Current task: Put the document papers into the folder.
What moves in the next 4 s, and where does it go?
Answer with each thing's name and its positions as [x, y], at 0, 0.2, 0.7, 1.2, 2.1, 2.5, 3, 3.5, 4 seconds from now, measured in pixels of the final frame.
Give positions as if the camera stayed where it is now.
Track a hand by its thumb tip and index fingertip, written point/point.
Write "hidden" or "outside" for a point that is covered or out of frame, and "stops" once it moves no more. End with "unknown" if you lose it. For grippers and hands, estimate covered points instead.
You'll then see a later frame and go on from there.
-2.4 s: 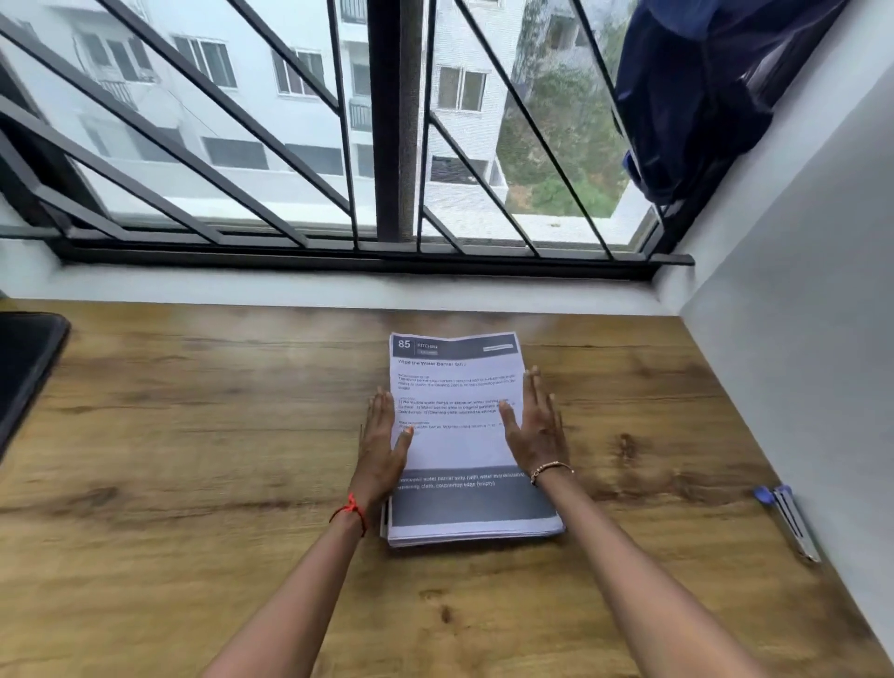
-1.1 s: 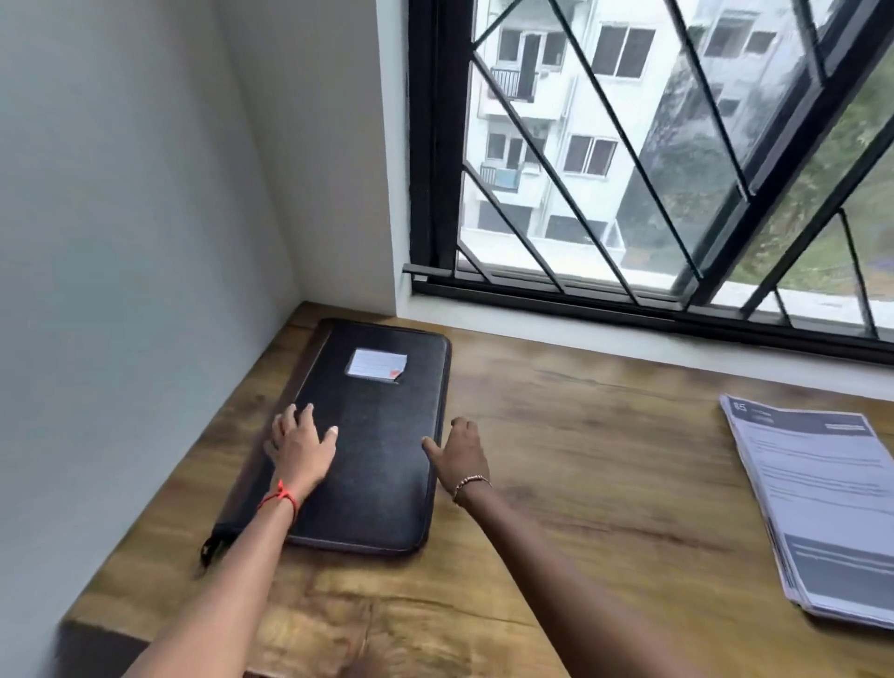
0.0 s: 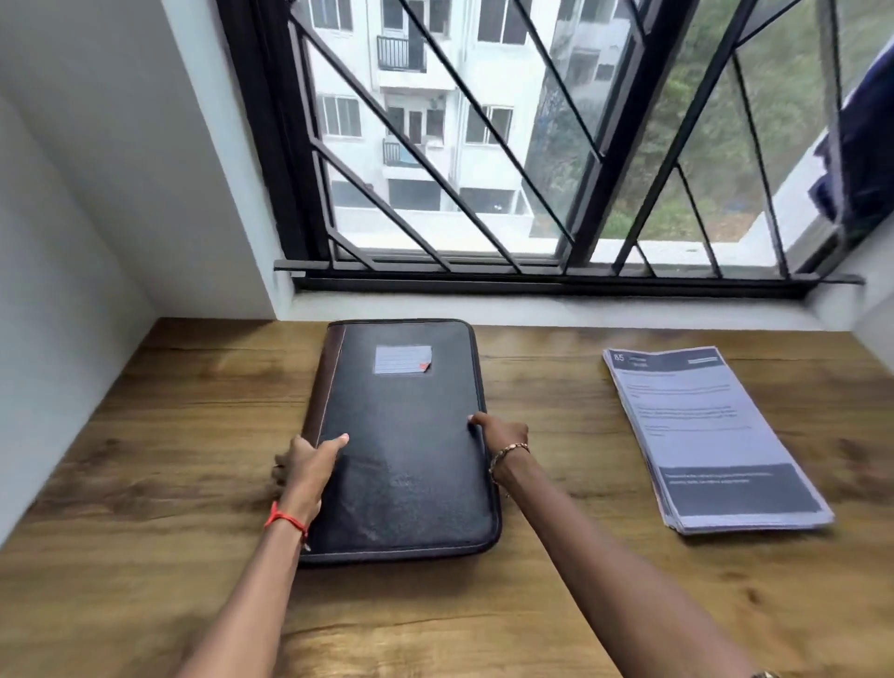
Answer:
black zippered document folder: [398, 436] [467, 441] [493, 446] [483, 449] stops
left hand: [348, 435]/[316, 447] [426, 440]/[391, 448] [460, 459]/[418, 455] [442, 461]/[384, 433] [437, 394]/[406, 361] [441, 346]/[406, 326] [441, 362]/[410, 357] [441, 364]/[409, 351] [440, 363]/[406, 349]
right hand: [467, 423]/[477, 431] [542, 418]/[554, 433] [564, 433]/[574, 443] [547, 441]/[565, 445] [541, 360]/[543, 361] [427, 326]/[426, 330] [412, 333]/[405, 339] [421, 337]/[419, 339] [460, 335]/[457, 336]

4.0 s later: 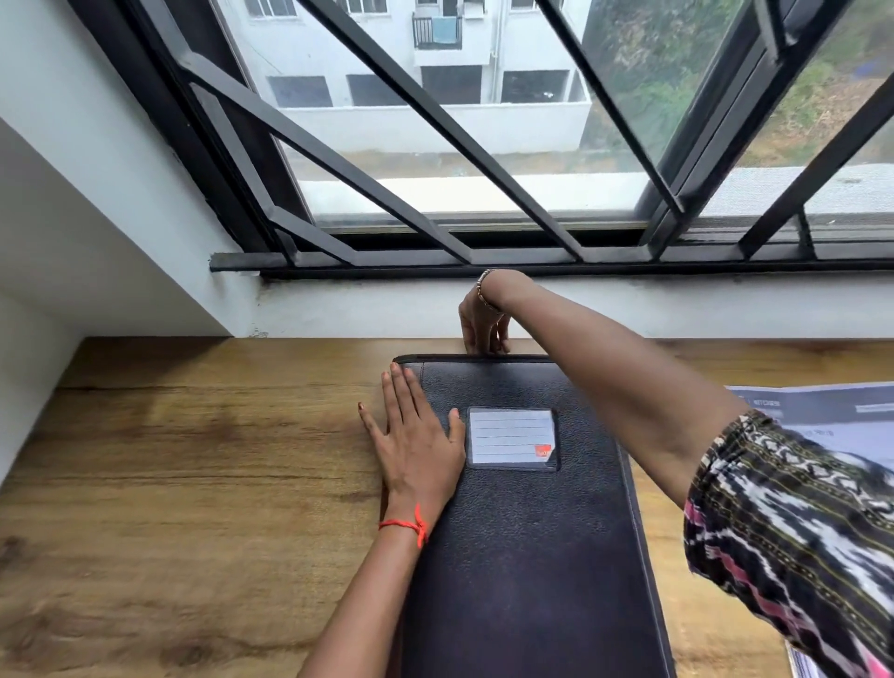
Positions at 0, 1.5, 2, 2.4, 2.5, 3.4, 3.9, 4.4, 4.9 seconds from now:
left hand: [452, 412]/[407, 381] [449, 408]/[402, 375] [483, 452]/[463, 398] [520, 601]/[497, 490] [519, 628]/[496, 510] outside/[479, 597] outside/[477, 598] outside/[472, 610] outside/[459, 650]
right hand: [486, 352]/[480, 358] [618, 446]/[613, 439] [639, 538]/[634, 530] [656, 618]/[652, 612] [662, 643]/[658, 637] outside outside outside outside

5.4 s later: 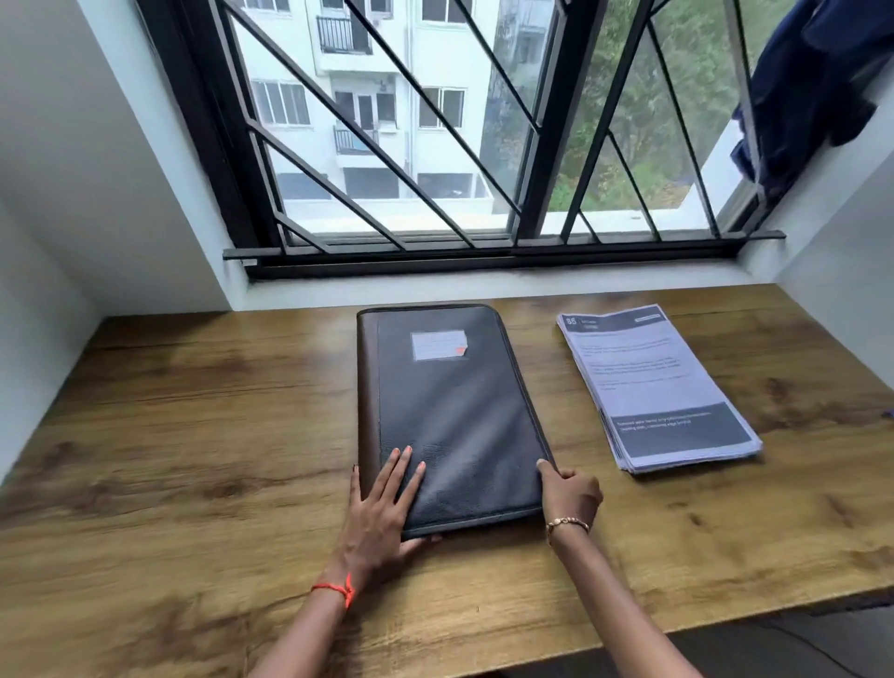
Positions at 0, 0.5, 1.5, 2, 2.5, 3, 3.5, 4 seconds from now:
black zippered document folder: [447, 414] [432, 415] [336, 432] stops
bundle of printed papers numbered 85: [652, 383] [652, 383] [652, 383] [652, 383] [652, 383] [650, 386] [658, 373] [581, 344]
left hand: [438, 536]/[418, 471] [376, 506]/[357, 453] [374, 443]/[387, 490] [552, 382]/[555, 396] [599, 362]/[595, 381] [624, 373]/[592, 336] [632, 373]/[627, 335] [537, 356]/[520, 319]
right hand: [542, 462]/[545, 483] [403, 385]/[405, 393] [451, 463]/[463, 423] [648, 386]/[649, 386] [675, 363]/[691, 345] [668, 367]/[680, 357] [673, 353]/[689, 347] [603, 316]/[600, 321]

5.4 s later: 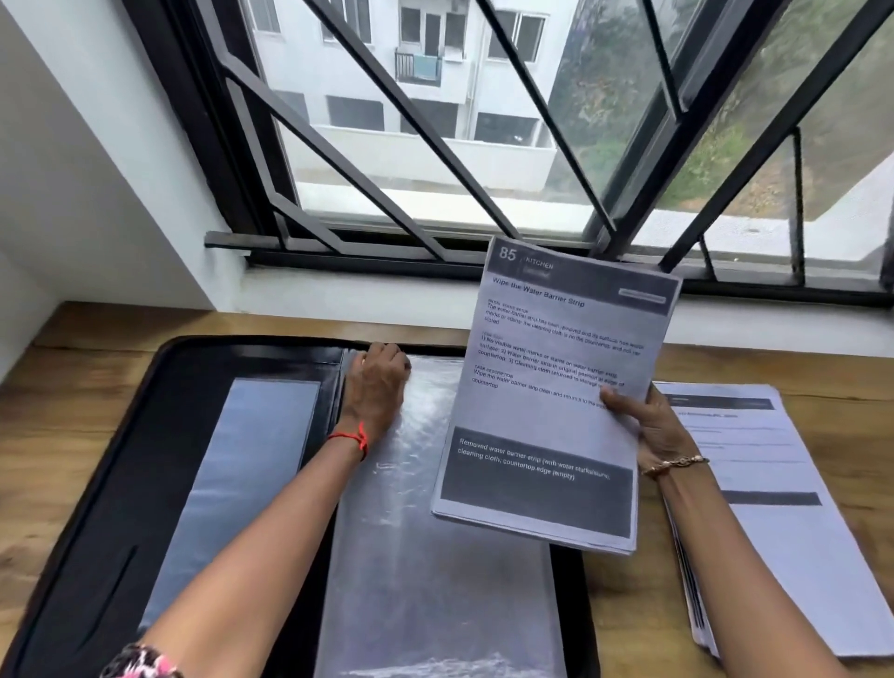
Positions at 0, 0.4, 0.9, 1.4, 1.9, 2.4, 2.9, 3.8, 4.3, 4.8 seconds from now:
bundle of printed papers numbered 85: [556, 391] [548, 347] [458, 213] [415, 226] [417, 246] [383, 249] [386, 255] [385, 252] [408, 237] [400, 229]
clear plastic folder sleeve: [436, 531] [438, 522] [448, 509] [446, 502] [443, 500] [447, 500] [445, 504] [440, 499] stops
left hand: [397, 387]/[402, 382] [406, 385]/[411, 379] [406, 386]/[408, 386] [411, 388]/[416, 380] [417, 369]/[422, 366] [420, 365]/[420, 365] [493, 377]/[491, 370] [491, 382]/[504, 371] [440, 367]/[441, 362] [450, 373]/[456, 371]
right hand: [597, 400]/[593, 366] [593, 348]/[606, 317] [504, 215]/[522, 167] [455, 213]/[443, 163] [449, 229]/[434, 184] [422, 248]/[417, 203] [430, 250]/[426, 210] [417, 248]/[416, 206] [453, 244]/[467, 209] [445, 236]/[456, 197]

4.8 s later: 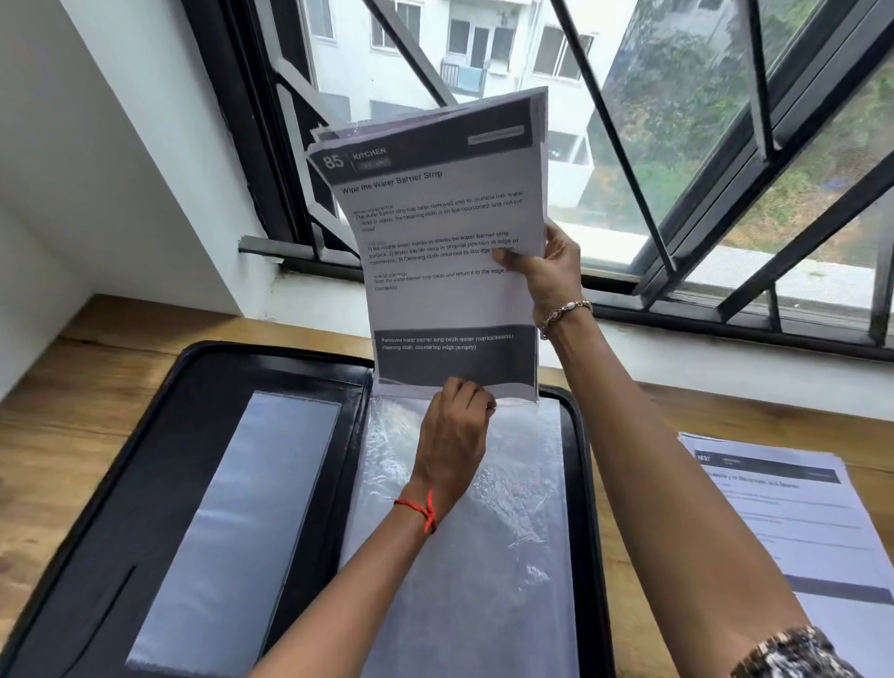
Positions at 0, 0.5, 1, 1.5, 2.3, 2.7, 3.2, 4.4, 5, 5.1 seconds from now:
bundle of printed papers numbered 85: [444, 254] [439, 257] [444, 271] [459, 326] [453, 331] [458, 368] [465, 403] [469, 473] [459, 524] [457, 527]
left hand: [480, 409]/[487, 407] [504, 412]/[504, 409] [518, 397]/[520, 396] [529, 397]/[530, 398] [551, 396]/[541, 395] [552, 373]/[548, 372] [467, 425]/[478, 404] [455, 408]/[456, 402] [456, 409]/[451, 380] [451, 442]/[425, 392]
right hand: [489, 263]/[506, 223] [484, 266]/[500, 230] [488, 273]/[505, 252] [500, 329]/[508, 311] [495, 328]/[499, 313] [519, 356]/[500, 342] [530, 331]/[553, 313] [478, 362]/[474, 352] [467, 379]/[461, 377] [474, 381]/[461, 381]

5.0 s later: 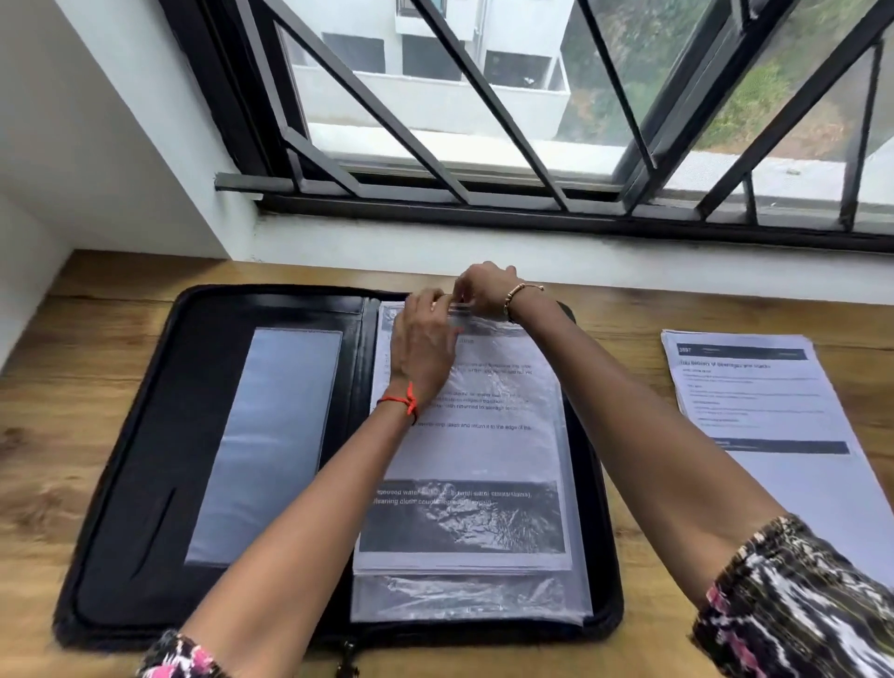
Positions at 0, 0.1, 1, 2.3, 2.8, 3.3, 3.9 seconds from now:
bundle of printed papers numbered 85: [465, 431] [463, 433] [467, 469] [467, 469] [467, 469] [467, 469] [453, 490]
clear plastic folder sleeve: [468, 450] [467, 454] [467, 454] [467, 454] [467, 454] [467, 454] [453, 496]
left hand: [453, 328]/[445, 301] [451, 356]/[421, 313] [416, 472]/[393, 415] [403, 463]/[386, 407] [408, 470]/[390, 412] [407, 466]/[389, 410] [398, 467]/[387, 418]
right hand: [460, 299]/[454, 298] [467, 300]/[455, 302] [414, 452]/[422, 405] [394, 387]/[400, 346] [522, 395]/[554, 365] [536, 492]/[557, 485] [529, 487]/[541, 510]

